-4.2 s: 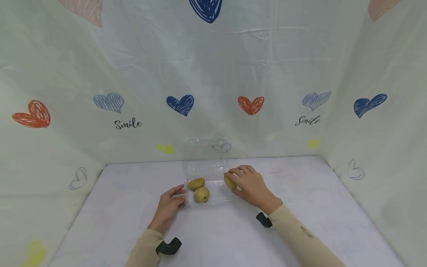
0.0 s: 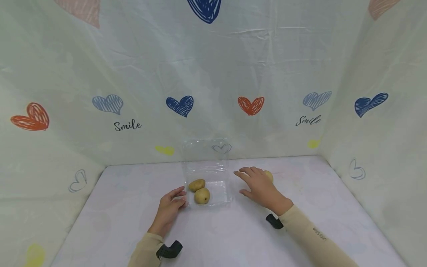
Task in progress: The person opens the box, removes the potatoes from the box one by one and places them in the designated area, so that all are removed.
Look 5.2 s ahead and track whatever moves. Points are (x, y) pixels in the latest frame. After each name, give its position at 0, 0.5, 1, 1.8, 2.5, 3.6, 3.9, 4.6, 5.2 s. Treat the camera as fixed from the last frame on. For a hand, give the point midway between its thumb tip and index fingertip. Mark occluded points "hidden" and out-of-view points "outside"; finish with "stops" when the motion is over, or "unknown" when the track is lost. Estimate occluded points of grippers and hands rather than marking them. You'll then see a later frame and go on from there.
round potato with a dark spot: (202, 196) (202, 196) (202, 196) (202, 196) (202, 197) (204, 196) (205, 195) (216, 187) (236, 183)
right hand: (236, 184) (221, 190) (211, 192) (203, 197) (201, 199) (199, 198) (201, 198) (213, 191) (235, 186)

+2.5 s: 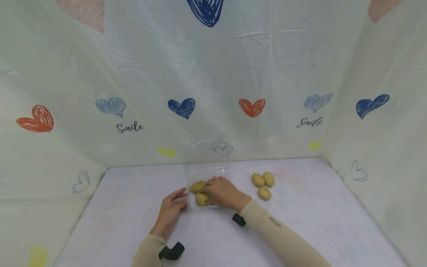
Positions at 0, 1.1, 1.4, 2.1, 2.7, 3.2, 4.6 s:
round potato with a dark spot: (204, 198) (206, 197) (207, 197) (218, 189) (238, 184) (259, 183) (278, 191)
right hand: (202, 200) (201, 199) (202, 199) (215, 192) (236, 187) (257, 187) (278, 193)

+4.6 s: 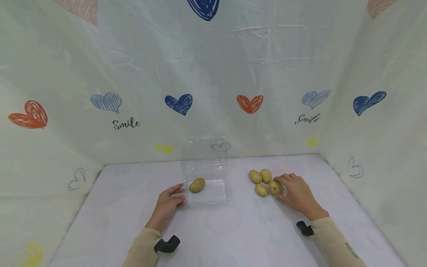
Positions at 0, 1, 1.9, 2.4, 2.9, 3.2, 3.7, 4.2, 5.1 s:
right hand: (275, 190) (273, 189) (249, 182) (217, 185) (203, 186) (199, 186) (196, 186) (193, 189) (194, 193)

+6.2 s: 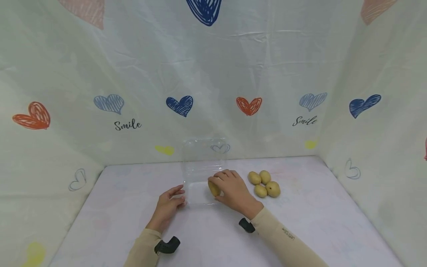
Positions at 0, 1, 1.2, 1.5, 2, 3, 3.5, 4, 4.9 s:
oblong brownish potato: (214, 187) (255, 179) (264, 180) (273, 177) (280, 175) (279, 175) (278, 178) stops
right hand: (210, 191) (253, 183) (261, 183) (269, 181) (278, 177) (277, 178) (276, 180) (276, 182) (282, 181)

